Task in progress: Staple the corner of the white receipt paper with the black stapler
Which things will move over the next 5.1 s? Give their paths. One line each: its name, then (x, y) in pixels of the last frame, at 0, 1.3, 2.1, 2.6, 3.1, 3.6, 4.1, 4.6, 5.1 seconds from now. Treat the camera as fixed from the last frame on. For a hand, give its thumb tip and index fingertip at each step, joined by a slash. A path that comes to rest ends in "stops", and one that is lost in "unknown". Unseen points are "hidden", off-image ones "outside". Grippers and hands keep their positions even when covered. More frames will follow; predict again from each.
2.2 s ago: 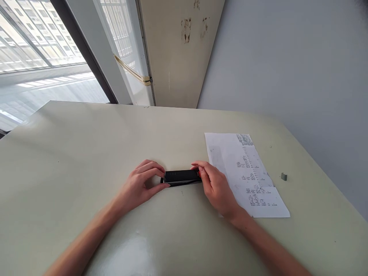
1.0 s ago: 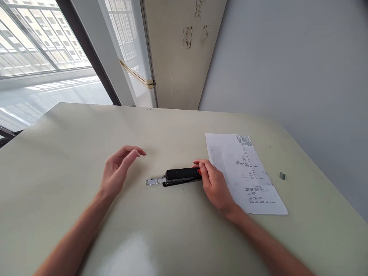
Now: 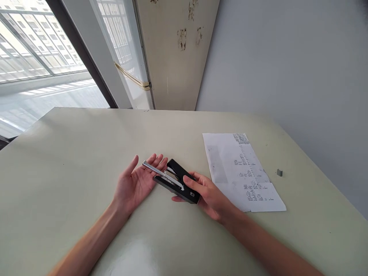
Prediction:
black stapler: (178, 182) (182, 180) (189, 173) (188, 173) (188, 173) (188, 171) (186, 175) (188, 172) (188, 172)
small gray strip of staples: hidden hidden (153, 171) (154, 174) (151, 173) (147, 169) (149, 169) (198, 199) (294, 178)
left hand: (141, 158)/(154, 153) (148, 160)/(154, 157) (163, 171)/(163, 153) (166, 176)/(166, 157) (164, 175)/(165, 158) (159, 168)/(160, 155) (148, 161)/(158, 160) (190, 182)/(209, 186) (156, 164)/(154, 165)
right hand: (183, 176)/(181, 179) (189, 170)/(178, 174) (194, 170)/(189, 161) (193, 172)/(188, 162) (193, 173)/(189, 163) (192, 177)/(188, 163) (188, 183)/(183, 165) (200, 206)/(193, 194) (291, 181)/(290, 178)

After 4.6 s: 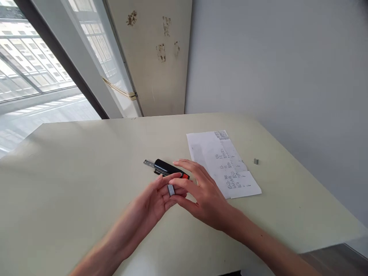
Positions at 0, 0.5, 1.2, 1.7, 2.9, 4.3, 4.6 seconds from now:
black stapler: (169, 169) (169, 169) (169, 169) (171, 173) (161, 170) (153, 155) (137, 143)
small gray strip of staples: (171, 189) (263, 166) (260, 172) stops
left hand: (162, 175)/(182, 178) (137, 165)/(138, 167) (147, 173)/(140, 159) (143, 174)/(139, 163) (115, 177)/(102, 161) (148, 161)/(140, 148) (134, 150)/(123, 140)
right hand: (175, 195)/(168, 186) (262, 169)/(263, 167) (196, 184)/(195, 168) (180, 182)/(181, 177) (178, 177)/(174, 168) (197, 173)/(196, 164) (195, 175)/(193, 168)

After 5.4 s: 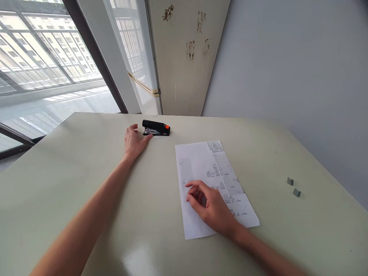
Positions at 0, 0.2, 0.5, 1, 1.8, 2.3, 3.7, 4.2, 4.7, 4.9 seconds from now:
white receipt paper: (211, 186) (202, 190) (224, 182) (236, 176) (237, 173) (237, 173) (172, 190) (148, 181) stops
small gray strip of staples: (297, 192) (297, 192) (297, 192) (297, 192) (298, 186) (133, 184) stops
left hand: (151, 135)/(139, 127) (151, 142)/(142, 135) (156, 152)/(152, 146) (156, 149)/(155, 153) (159, 148)/(158, 152) (160, 149)/(158, 151) (147, 209)/(150, 178) (127, 187)/(123, 161) (156, 131)/(155, 120) (158, 130)/(154, 124)
right hand: (189, 197)/(185, 191) (184, 199)/(179, 193) (206, 186)/(203, 183) (230, 172)/(229, 171) (283, 179)/(288, 173) (255, 182)/(253, 169) (243, 195)/(234, 187) (240, 195)/(233, 190) (226, 173)/(222, 172) (226, 174)/(222, 172)

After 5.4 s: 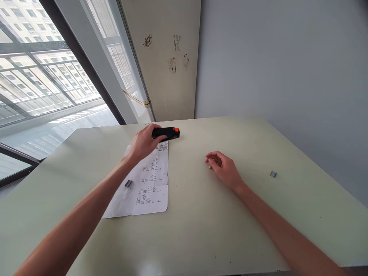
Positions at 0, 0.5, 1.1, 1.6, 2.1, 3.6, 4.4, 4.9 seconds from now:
black stapler: (166, 134) (206, 167) (203, 168) stops
small gray strip of staples: (128, 183) (128, 183) (128, 183) (128, 183) (128, 183) (131, 184) (161, 183) (160, 176)
left hand: (164, 136)/(160, 131) (204, 169)/(201, 165) (184, 176)/(182, 168) (188, 175)/(187, 170) (176, 171)/(177, 170) (132, 187)/(128, 185) (158, 180)/(156, 187) (158, 175)/(155, 184)
right hand: (209, 159)/(207, 160) (216, 152)/(213, 153) (218, 154)/(211, 156) (212, 156)/(207, 158) (201, 170)/(202, 166) stops

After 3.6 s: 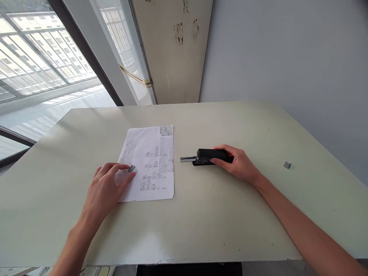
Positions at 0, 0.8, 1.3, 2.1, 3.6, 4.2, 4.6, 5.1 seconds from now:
black stapler: (213, 157) (213, 156) (213, 156) (213, 154) (212, 156) (211, 156) (211, 156) (211, 166)
small gray strip of staples: (132, 169) (165, 169) (164, 162) (195, 178) (183, 157) (187, 157) (188, 156) (200, 174)
left hand: (133, 172)/(128, 170) (162, 166)/(159, 173) (163, 161)/(159, 170) (194, 169)/(187, 187) (182, 160)/(182, 158) (183, 157)/(183, 158) (183, 160)/(181, 158) (200, 180)/(193, 169)
right hand: (212, 160)/(211, 154) (212, 159)/(211, 154) (211, 158)/(210, 154) (198, 176)/(195, 175) (208, 165)/(207, 159) (213, 160)/(209, 154) (217, 154)/(212, 149) (218, 144)/(214, 154)

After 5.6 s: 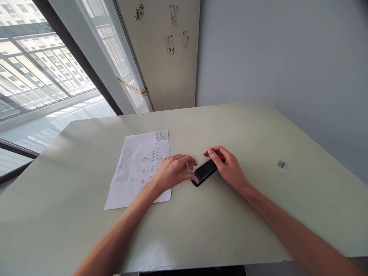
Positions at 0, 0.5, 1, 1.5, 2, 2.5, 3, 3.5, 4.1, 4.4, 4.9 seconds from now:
black stapler: (206, 170) (207, 171) (205, 168) (207, 166) (205, 165) (203, 166) (202, 166) (203, 165) (199, 166) stops
white receipt paper: (141, 166) (141, 166) (156, 185) (164, 212) (173, 217) (174, 216) (180, 216) stops
left hand: (201, 180)/(194, 169) (171, 152)/(167, 148) (154, 142)/(149, 146) (167, 158)/(161, 163) (173, 166)/(173, 164) (184, 201)/(188, 184) (193, 206)/(197, 185) (195, 209)/(200, 186) (193, 205)/(199, 185) stops
right hand: (210, 151)/(207, 156) (204, 163)/(205, 165) (200, 171)/(202, 164) (201, 170)/(202, 162) (206, 157)/(202, 156) (197, 144)/(198, 143) (197, 146)/(197, 147) (197, 148)/(195, 150) (191, 151)/(192, 161) stops

